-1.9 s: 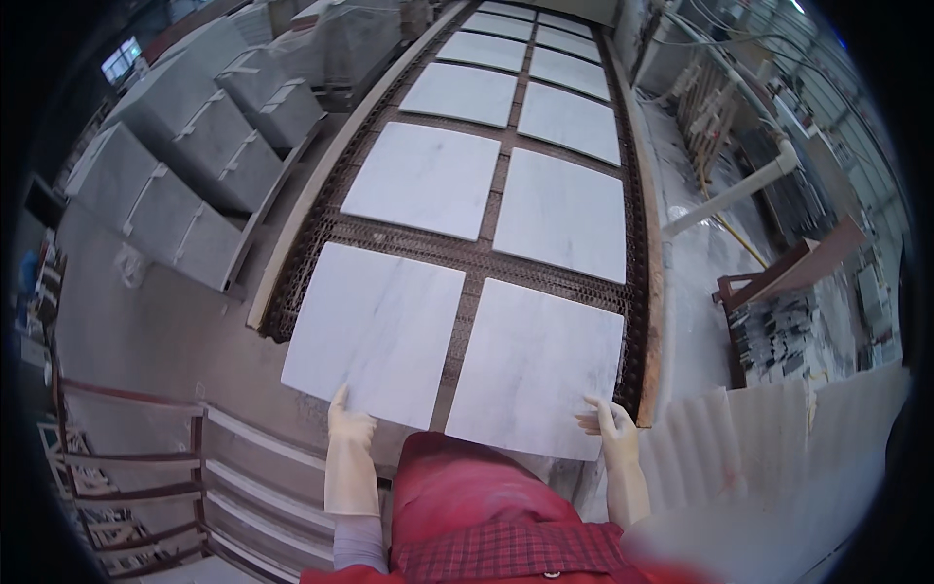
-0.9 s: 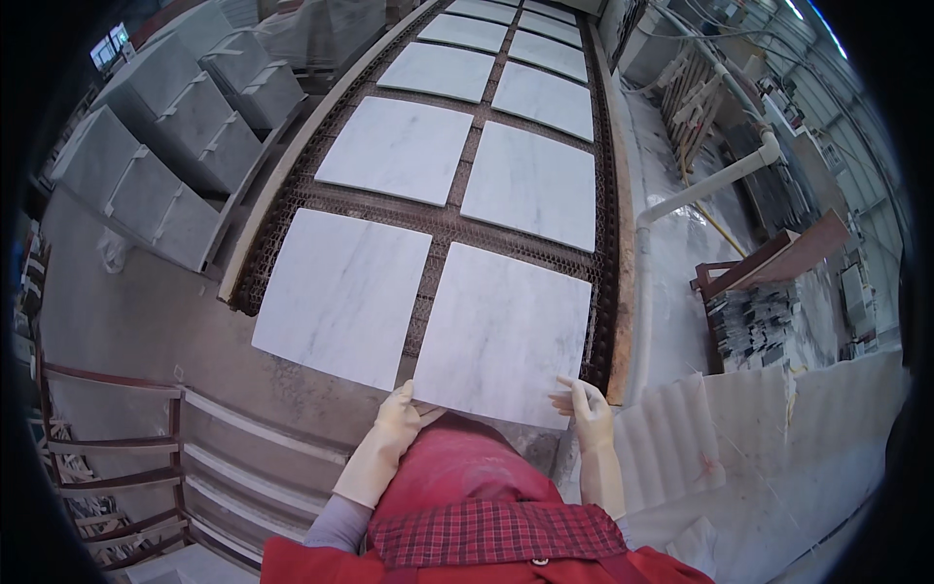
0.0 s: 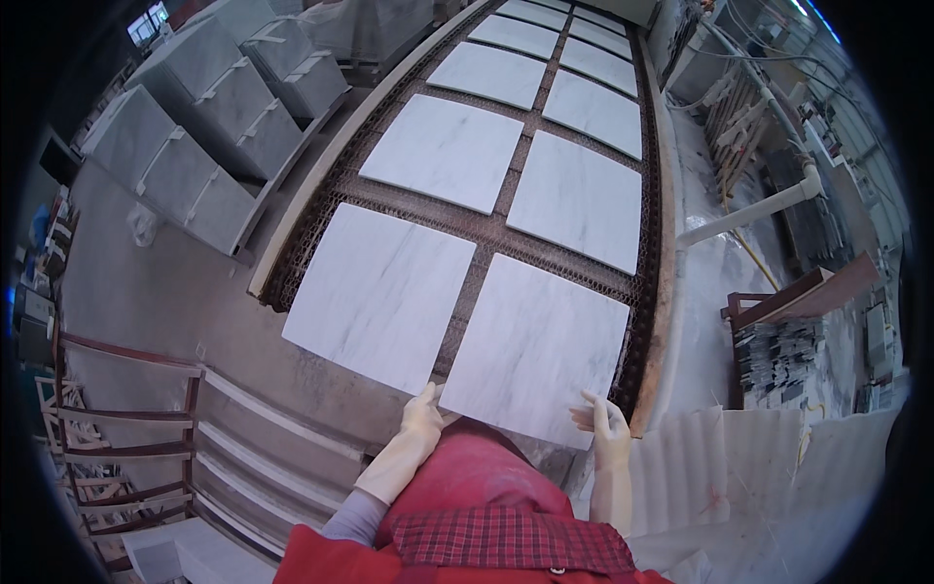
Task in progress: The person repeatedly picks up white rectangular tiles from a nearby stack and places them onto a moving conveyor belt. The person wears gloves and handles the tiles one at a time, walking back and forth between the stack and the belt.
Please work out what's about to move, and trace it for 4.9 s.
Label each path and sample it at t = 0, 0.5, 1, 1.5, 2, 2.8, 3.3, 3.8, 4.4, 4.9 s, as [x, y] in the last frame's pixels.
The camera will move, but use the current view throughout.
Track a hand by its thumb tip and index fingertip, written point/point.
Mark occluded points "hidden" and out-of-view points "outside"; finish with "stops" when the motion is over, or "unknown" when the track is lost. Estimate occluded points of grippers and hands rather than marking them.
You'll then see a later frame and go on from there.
white marble tile: [382, 293] [381, 288] [383, 283] [382, 280] [384, 278] [378, 264] stops
white marble tile: [537, 349] [541, 346] [541, 342] [539, 337] [538, 336] stops
left hand: [429, 384]/[452, 386] [418, 377]/[443, 381] [397, 360]/[418, 374] [410, 361]/[424, 376] [416, 358]/[432, 376] [364, 523]/[386, 529] [369, 538]/[388, 545] outside outside outside
right hand: [600, 400]/[587, 395] [608, 409]/[594, 403] [592, 398]/[579, 392] [581, 399]/[567, 394] [561, 403]/[548, 398] [560, 471]/[551, 463] [531, 491]/[529, 483] [417, 551]/[418, 541] outside [309, 581]/[313, 569]

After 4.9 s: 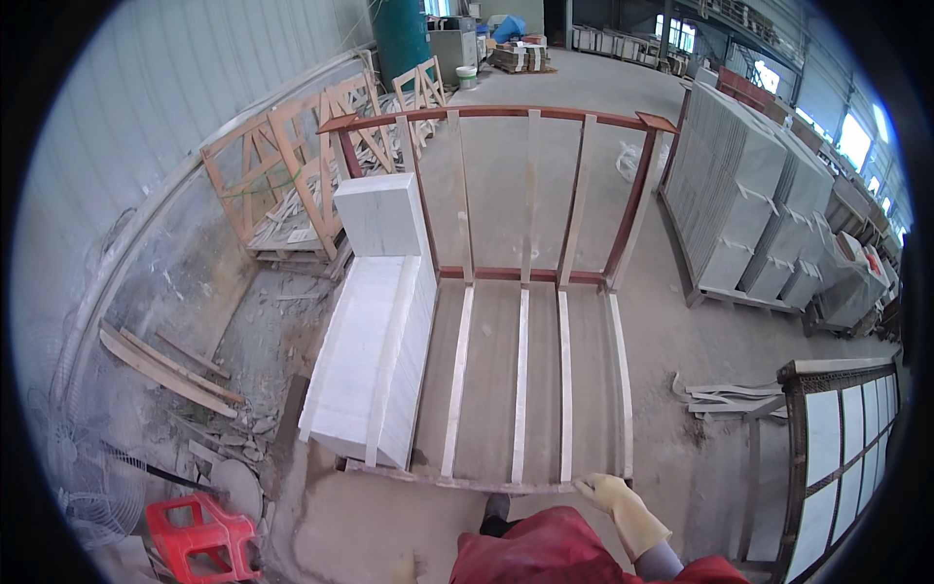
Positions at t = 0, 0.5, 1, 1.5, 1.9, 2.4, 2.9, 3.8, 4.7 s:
white marble tile: hidden hidden hidden hidden hidden [376, 217] [369, 225] [468, 353] [584, 554]
white marble tile: [379, 223] [379, 223] [379, 223] [379, 223] [378, 219] [372, 209] [364, 223] [463, 349] [580, 556]
left hand: [408, 547]/[415, 549] [391, 523]/[396, 529] [368, 396]/[375, 401] [344, 240]/[345, 248] [344, 200]/[338, 208] [339, 200]/[336, 206] [326, 218]/[334, 224] [416, 311]/[417, 314] [599, 465]/[590, 473]
right hand: [576, 485]/[578, 482] [550, 444]/[547, 444] [559, 437]/[565, 445] [500, 383]/[504, 390] [492, 356]/[499, 367] [446, 284]/[453, 291] [398, 236]/[391, 229] [503, 382]/[507, 377] outside

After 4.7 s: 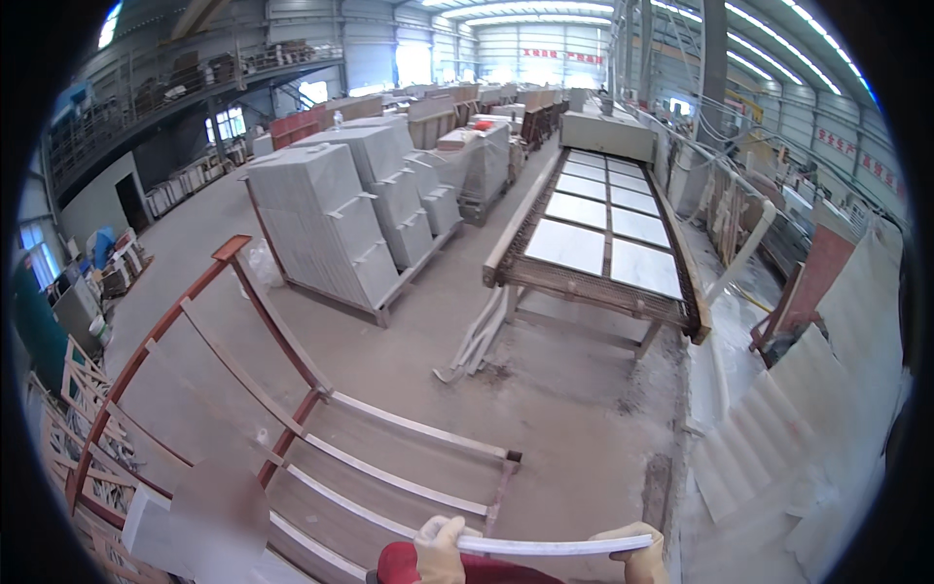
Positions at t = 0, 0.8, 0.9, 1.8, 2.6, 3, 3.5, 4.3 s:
white marble tile: [547, 545] [647, 463] [649, 456] [681, 349] [645, 315] [640, 325] stops
white marble tile: [547, 550] [649, 464] [652, 457] [685, 342] hidden hidden hidden hidden
left hand: [461, 520]/[465, 530] [596, 422]/[596, 431] [599, 415]/[599, 425] [630, 327]/[631, 331] [603, 290]/[604, 296] [599, 290]/[598, 301] [580, 294]/[583, 299] [587, 351]/[591, 359]
right hand: [610, 551]/[606, 541] [686, 477]/[684, 474] [689, 470]/[687, 468] [713, 357]/[708, 355] [676, 324]/[676, 316] [672, 323]/[670, 317] [667, 316]/[662, 313] [693, 317]/[692, 315]

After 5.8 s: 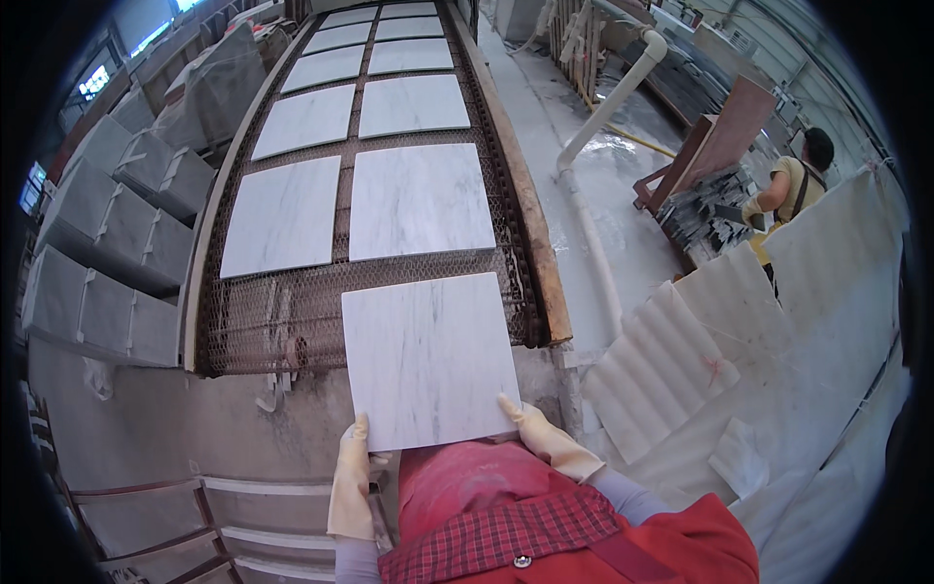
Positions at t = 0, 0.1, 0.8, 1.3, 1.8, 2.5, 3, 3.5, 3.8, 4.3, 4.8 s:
white marble tile: [429, 361] [429, 360] [430, 359] [427, 356] [427, 352] [428, 348] [424, 342] [404, 346] [393, 348] [278, 334] [260, 317]
white marble tile: hidden hidden hidden hidden hidden hidden hidden [449, 340] [461, 321] [435, 332] [435, 332]
left hand: [362, 413]/[381, 426] [361, 411]/[380, 424] [358, 405]/[374, 421] [360, 398]/[379, 411] [357, 421]/[386, 414] [362, 421]/[392, 428] [351, 411]/[383, 405] [422, 402]/[425, 388] [396, 398]/[402, 390] [282, 397]/[285, 373] [258, 371]/[257, 357]
right hand: [503, 396]/[490, 409] [503, 396]/[491, 408] [500, 400]/[491, 412] [502, 392]/[494, 401] [503, 385]/[499, 394] [508, 383]/[520, 410] [516, 372]/[521, 404] [526, 369]/[508, 386] [519, 374]/[511, 378] stops

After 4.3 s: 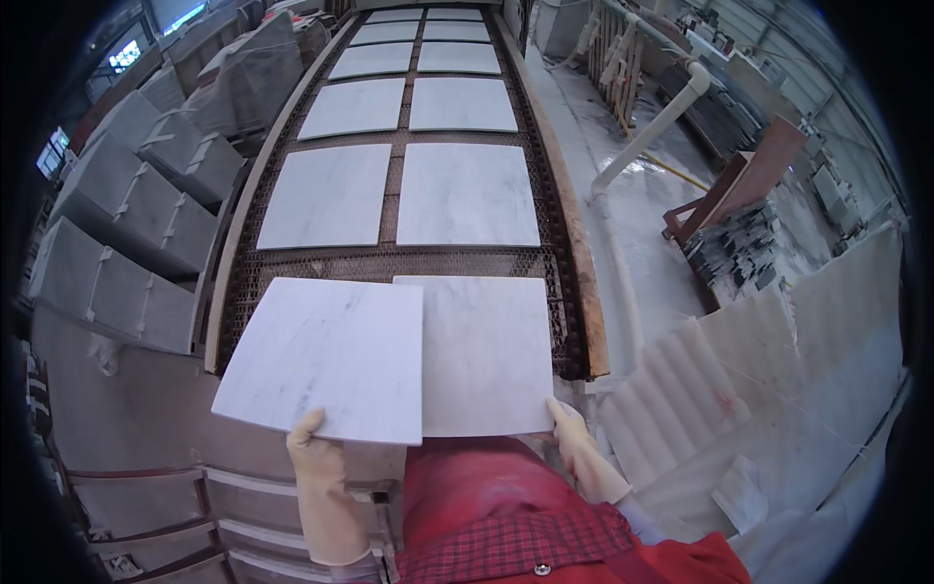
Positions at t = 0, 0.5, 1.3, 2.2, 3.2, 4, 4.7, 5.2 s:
white marble tile: [328, 358] [300, 331] [314, 338] [313, 337] [301, 317] stops
white marble tile: [473, 355] [468, 350] [464, 342] [464, 335] [462, 327] [458, 328] [466, 325] [466, 325]
left hand: [321, 416]/[323, 390] [289, 383]/[289, 367] [288, 389]/[305, 378] [295, 384]/[307, 376] [384, 390]/[405, 397] [395, 385]/[412, 387] [392, 540]/[415, 540] outside
right hand: [551, 398]/[542, 401] [552, 398]/[543, 402] [556, 399]/[543, 406] [555, 393]/[540, 405] [550, 387]/[532, 406] [563, 382]/[541, 395] [568, 402]/[565, 417] [554, 419]/[559, 421]

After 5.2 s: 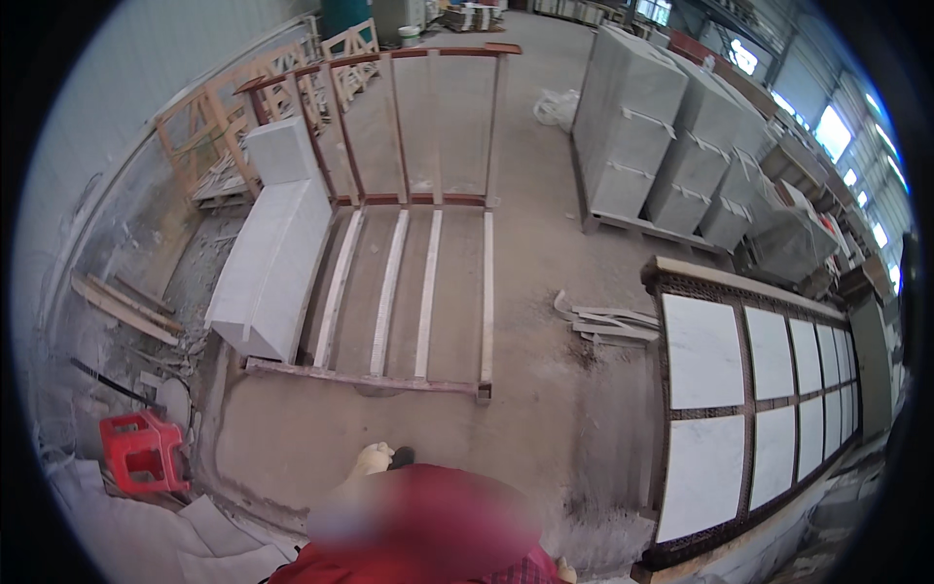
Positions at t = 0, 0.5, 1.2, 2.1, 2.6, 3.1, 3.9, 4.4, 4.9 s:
pair of white marble tiles: [279, 155] [279, 155] [279, 155] [279, 155] [279, 155] [272, 153] [263, 152] [262, 156] [281, 182]
left hand: [382, 443]/[391, 455] [289, 436]/[298, 449] [267, 446]/[278, 460] [243, 348]/[249, 355] [256, 202]/[260, 207] [249, 141]/[247, 149] [236, 154]/[241, 156] [232, 160]/[236, 164] [256, 174]/[256, 179]
right hand: [561, 554]/[553, 558] [503, 502]/[494, 508] [417, 412]/[413, 424] [384, 354]/[381, 366] [351, 261]/[356, 274] [317, 221]/[321, 233] [284, 161]/[283, 158] [284, 173]/[282, 163] [311, 205]/[315, 200]

